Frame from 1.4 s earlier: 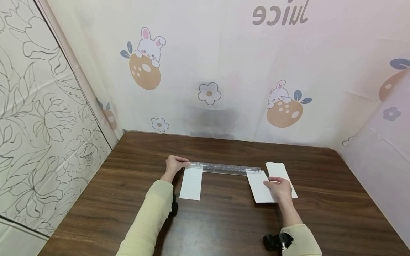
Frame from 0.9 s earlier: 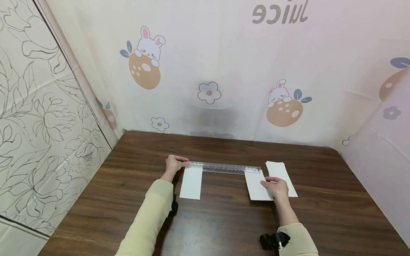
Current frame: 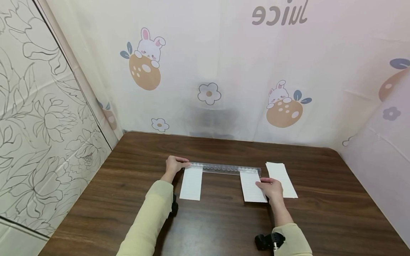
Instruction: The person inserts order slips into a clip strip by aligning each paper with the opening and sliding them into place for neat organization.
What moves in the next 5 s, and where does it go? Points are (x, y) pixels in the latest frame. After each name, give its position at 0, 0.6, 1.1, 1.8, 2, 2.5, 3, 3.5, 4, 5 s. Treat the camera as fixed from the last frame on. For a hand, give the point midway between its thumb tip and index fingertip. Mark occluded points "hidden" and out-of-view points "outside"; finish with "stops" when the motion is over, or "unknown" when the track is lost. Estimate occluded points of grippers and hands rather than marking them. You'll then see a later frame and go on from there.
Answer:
white paper order slip: (252, 185) (250, 185) (248, 185) (244, 184) (244, 184) (241, 184) (237, 184) (236, 183) (233, 183) (227, 183)
right hand: (266, 183) (264, 183) (261, 182) (259, 182) (257, 181) (255, 181) (251, 181) (249, 181) (246, 181) (241, 180)

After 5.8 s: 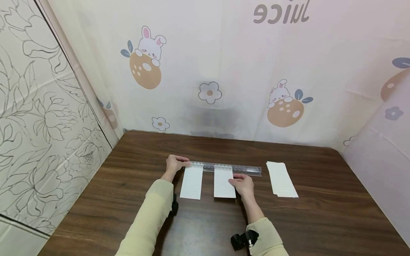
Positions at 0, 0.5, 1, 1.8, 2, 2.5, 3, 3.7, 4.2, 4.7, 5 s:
white paper order slip: (224, 182) (222, 182) (220, 182) (216, 182) (215, 181) (213, 181) stops
right hand: (238, 179) (235, 179) (233, 179) (229, 178) (228, 178) (227, 178) (226, 178) (226, 178) (229, 179) (244, 175) (255, 170)

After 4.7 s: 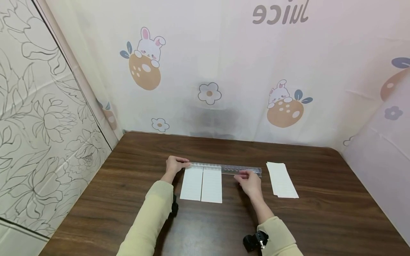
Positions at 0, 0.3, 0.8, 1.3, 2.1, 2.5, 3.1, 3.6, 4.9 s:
right hand: (244, 175) (255, 170) (277, 165) (287, 167) (292, 175) (293, 176) (294, 176) (296, 175) (292, 176)

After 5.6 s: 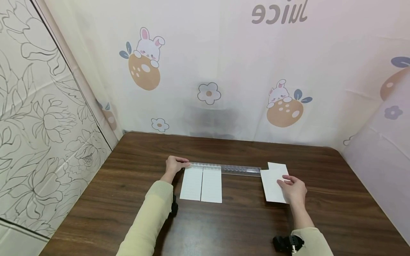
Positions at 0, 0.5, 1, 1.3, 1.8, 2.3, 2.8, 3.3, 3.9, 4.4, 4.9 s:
white paper order slip: (275, 186) (272, 187) (269, 187) (266, 187) (263, 187) (260, 186) (258, 185) (255, 185) (253, 184) (250, 184) (247, 184)
right hand: (288, 180) (284, 181) (281, 181) (278, 180) (275, 181) (272, 181) (270, 181) (267, 181) (264, 181) (262, 181) (260, 181)

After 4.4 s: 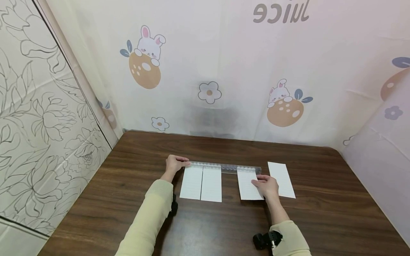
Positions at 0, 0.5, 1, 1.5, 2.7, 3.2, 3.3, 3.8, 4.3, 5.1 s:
white paper order slip: (250, 183) (247, 183) (244, 183) (242, 184) (238, 183) (236, 183) (236, 183) stops
right hand: (262, 181) (260, 180) (257, 180) (255, 180) (250, 179) (249, 179) (248, 179) stops

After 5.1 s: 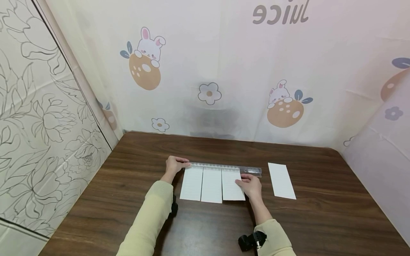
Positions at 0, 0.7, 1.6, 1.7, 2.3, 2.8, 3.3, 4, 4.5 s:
right hand: (245, 180) (255, 177) (287, 170) (289, 171) (293, 176) (293, 177) (292, 177) (293, 177) (297, 176)

